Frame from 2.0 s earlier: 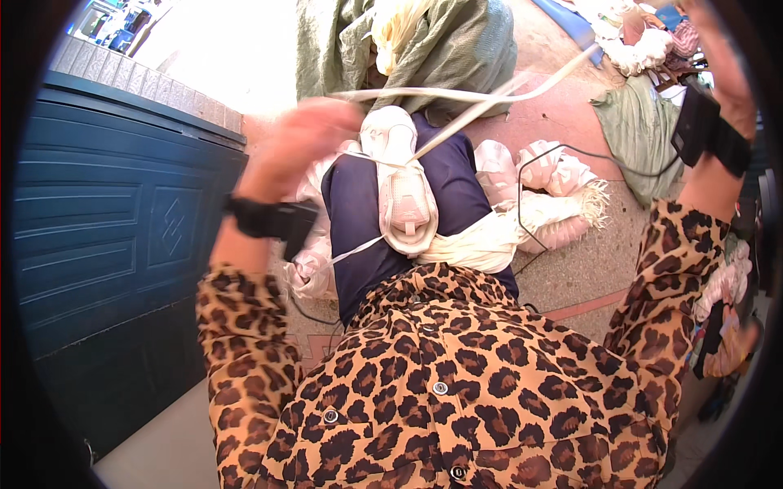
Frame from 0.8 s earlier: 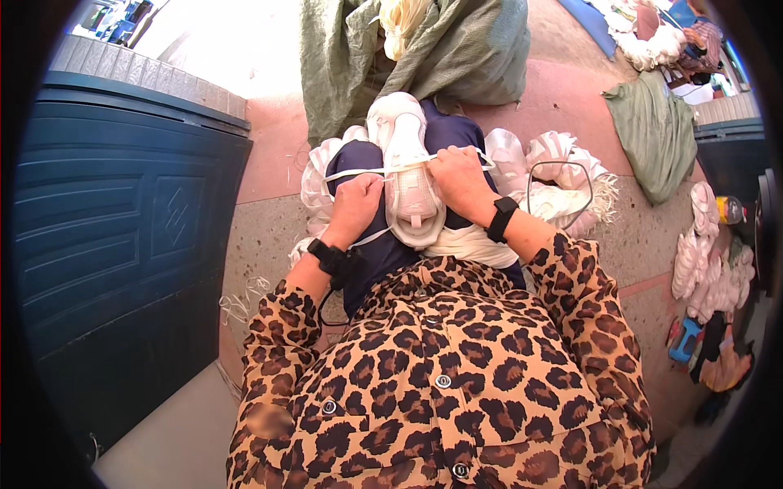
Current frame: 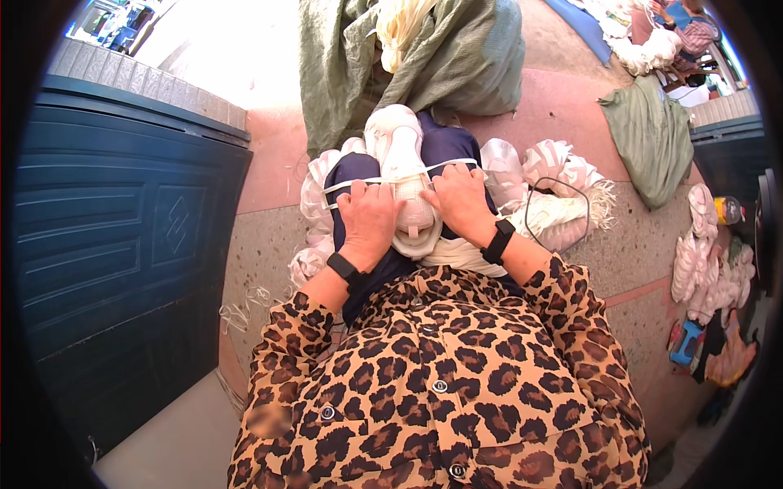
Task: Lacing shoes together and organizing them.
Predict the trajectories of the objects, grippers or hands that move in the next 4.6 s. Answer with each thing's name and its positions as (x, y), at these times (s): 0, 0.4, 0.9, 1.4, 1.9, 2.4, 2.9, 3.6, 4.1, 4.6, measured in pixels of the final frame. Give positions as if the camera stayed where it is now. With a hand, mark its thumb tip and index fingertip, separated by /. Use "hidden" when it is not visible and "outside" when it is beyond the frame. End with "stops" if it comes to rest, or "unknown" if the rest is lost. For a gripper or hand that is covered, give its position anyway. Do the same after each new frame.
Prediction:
white shoelace: (407, 176) (411, 175) (410, 175) (405, 178) (408, 175) (413, 181) (417, 174) (427, 165) (417, 164) (403, 180)
left hand: (393, 200)/(385, 199) (386, 198)/(388, 197) (400, 175)/(398, 163) (393, 196)/(388, 201) (399, 201)/(394, 203) (408, 194)/(401, 197) (410, 186)/(411, 170) (457, 102)/(458, 111) (429, 91)/(432, 98) (387, 192)/(390, 160)
right hand: (429, 190)/(440, 189) (435, 186)/(434, 184) (433, 190)/(431, 187) (436, 184)/(434, 186) (433, 164)/(431, 169) (431, 188)/(425, 177) (432, 168)/(431, 156) (431, 194)/(431, 192) (420, 193)/(421, 194) (411, 189)/(409, 175)

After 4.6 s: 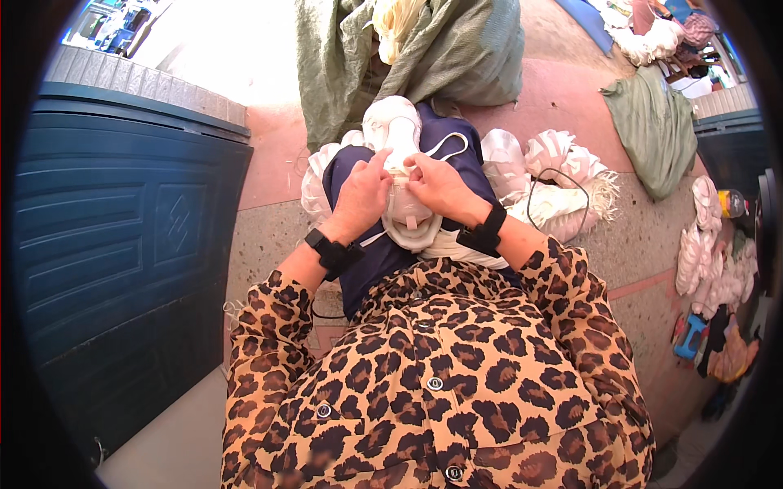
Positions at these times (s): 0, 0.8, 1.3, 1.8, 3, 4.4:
white shoelace: (401, 171) (398, 182) (418, 176) (415, 178) (409, 173) (397, 179)
left hand: (386, 184)/(388, 152) (275, 237)/(273, 240) (380, 171)/(387, 161) (371, 167)/(370, 166) (381, 189)/(374, 195) (238, 181)/(265, 174)
right hand: (410, 181)/(408, 166) (426, 163)/(425, 152) (554, 144)/(545, 132) (563, 151)/(559, 134) (441, 144)/(438, 141) (464, 177)/(463, 175)

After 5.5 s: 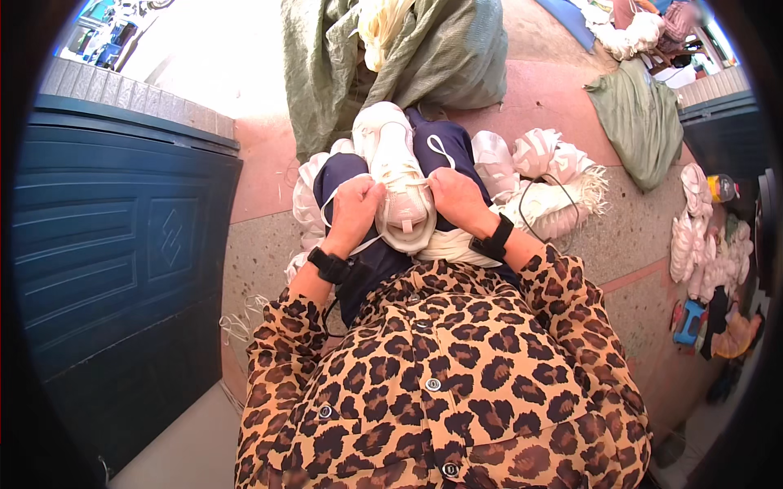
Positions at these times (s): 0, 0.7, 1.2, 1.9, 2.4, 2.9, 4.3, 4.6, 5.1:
left hand: (379, 187)/(377, 193) (372, 200)/(369, 202) (379, 196)/(374, 202) (377, 199)/(376, 193) (366, 189)/(369, 161) (363, 187)/(356, 163) (437, 170)/(430, 166) (413, 160)/(406, 160) (340, 124)/(357, 134)
right hand: (432, 182)/(436, 185) (426, 186)/(435, 185) (428, 194)/(436, 191) (432, 191)/(428, 186) (636, 59)/(620, 45) (395, 200)/(399, 201) (488, 68)/(494, 102) (527, 9)/(567, 57) (543, 2)/(528, 13)

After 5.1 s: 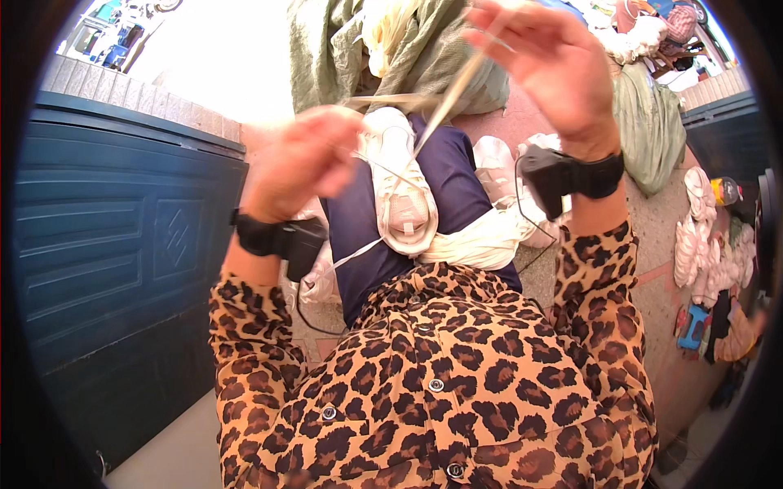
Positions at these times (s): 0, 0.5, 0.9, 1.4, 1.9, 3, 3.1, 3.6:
left hand: (342, 126)/(359, 136) (360, 201)/(368, 205) (372, 207)/(374, 207) (373, 208)/(370, 209) (379, 207)/(372, 210) (384, 208)/(385, 208) (394, 181)/(391, 179) (381, 235)/(369, 234)
right hand: (537, 5)/(522, 16) (464, 183)/(461, 185) (440, 196)/(446, 200) (436, 202)/(436, 202) (436, 202)/(436, 202) (428, 194)/(428, 194) (420, 175)/(419, 176) (380, 406)/(339, 391)

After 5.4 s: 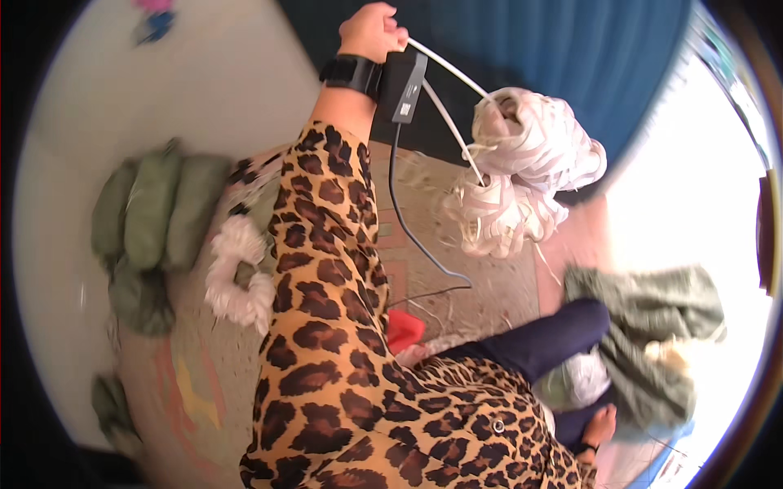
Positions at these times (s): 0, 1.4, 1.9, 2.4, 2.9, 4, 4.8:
knotted bundle of cream shoelaces: (670, 357) (670, 357) (686, 358) (699, 381) (696, 399) (688, 401) (690, 414)
tied stacks of unlaced pink shoe uppers: hidden hidden hidden (703, 355) (703, 355) (666, 368) (694, 357)
large green woven sack: (642, 342) (642, 342) (642, 342) (642, 342) (642, 342) (642, 342) (654, 362)
left hand: (396, 25)/(390, 22) (645, 294)/(644, 295) (647, 363)/(649, 347) (679, 399)/(681, 390) (626, 401)/(624, 398) (635, 387)/(645, 366) (652, 382)/(652, 362)
right hand: (606, 409)/(609, 405) (596, 432)/(599, 430) (589, 443)/(591, 440) (658, 421)/(681, 414) (686, 413)/(696, 414) (676, 414)/(686, 412) (677, 429)/(687, 436)

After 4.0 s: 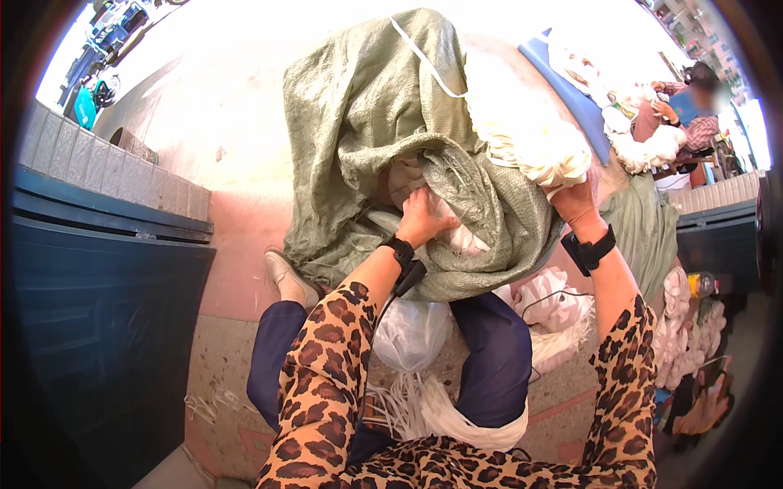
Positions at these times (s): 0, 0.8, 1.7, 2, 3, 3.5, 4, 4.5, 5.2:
knotted bundle of cream shoelaces: (529, 132) (553, 130) (517, 180) (506, 178) (506, 214) stops
tied stacks of unlaced pink shoe uppers: (438, 210) (424, 231) (195, 325) (225, 363) (289, 446) (290, 423) (292, 404) (290, 392) (319, 447)
large green woven sack: (418, 161) (434, 158) (386, 178) (378, 180) stops
left hand: (456, 225)/(430, 190) (448, 268)/(414, 248) (123, 330)/(126, 336) (145, 364)/(140, 388) outside (217, 486)/outside (211, 465)/(224, 465) (221, 458)/(237, 455) (186, 434)/(199, 444)
right hand: (541, 171)/(549, 149) (573, 173)/(600, 154) (485, 224)/(484, 218) (464, 227)/(465, 215) (415, 349)/(411, 337) (347, 433)/(322, 408) (676, 197)/(675, 188) (367, 354)/(361, 317) (344, 384)/(375, 356)

